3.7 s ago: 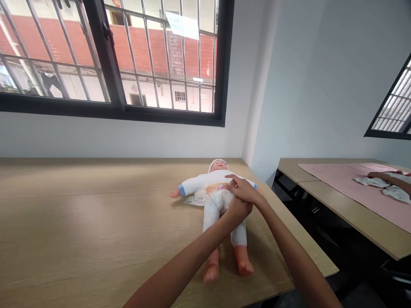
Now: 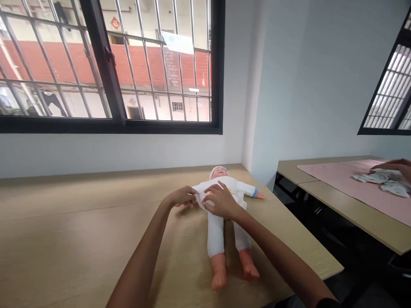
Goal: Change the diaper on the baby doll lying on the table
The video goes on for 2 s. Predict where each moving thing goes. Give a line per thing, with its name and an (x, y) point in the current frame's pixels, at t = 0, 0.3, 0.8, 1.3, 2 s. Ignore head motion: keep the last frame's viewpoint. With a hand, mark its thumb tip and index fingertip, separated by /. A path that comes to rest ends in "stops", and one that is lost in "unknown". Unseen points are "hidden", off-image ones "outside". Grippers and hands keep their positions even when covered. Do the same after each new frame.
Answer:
left hand: (194, 201)/(199, 201) (189, 203)/(200, 188) (191, 202)/(202, 190) (199, 199)/(208, 191) (222, 197)/(226, 189)
right hand: (205, 202)/(205, 203) (200, 204)/(202, 198) (207, 191)/(206, 189) (213, 205)/(211, 194) (215, 205)/(215, 189)

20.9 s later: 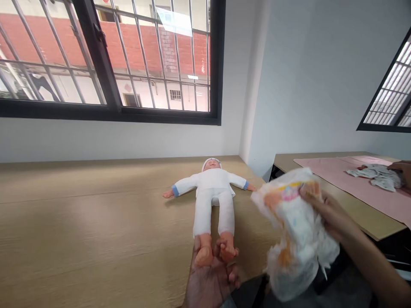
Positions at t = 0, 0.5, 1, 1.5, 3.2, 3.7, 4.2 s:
baby doll in white outfit: (214, 190) (212, 189) (209, 180) (210, 179) (214, 187) (214, 186) (215, 189)
white diaper with orange print: (297, 229) (266, 218) (270, 234) (269, 233) hidden hidden (218, 223)
left hand: (207, 239)/(223, 249) (206, 229)/(224, 240) (210, 190)/(223, 192) (213, 189)/(226, 189) (214, 221)/(237, 229) (212, 213)/(234, 224) (216, 236)/(235, 249)
right hand: (302, 190)/(295, 191) (279, 254)/(269, 231) (251, 208)/(249, 200) (256, 210)/(253, 199) unknown

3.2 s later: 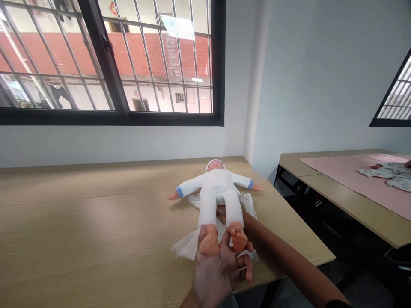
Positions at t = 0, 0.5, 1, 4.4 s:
left hand: (215, 224)/(239, 233) (213, 217)/(235, 228) (218, 240)/(237, 253) unknown

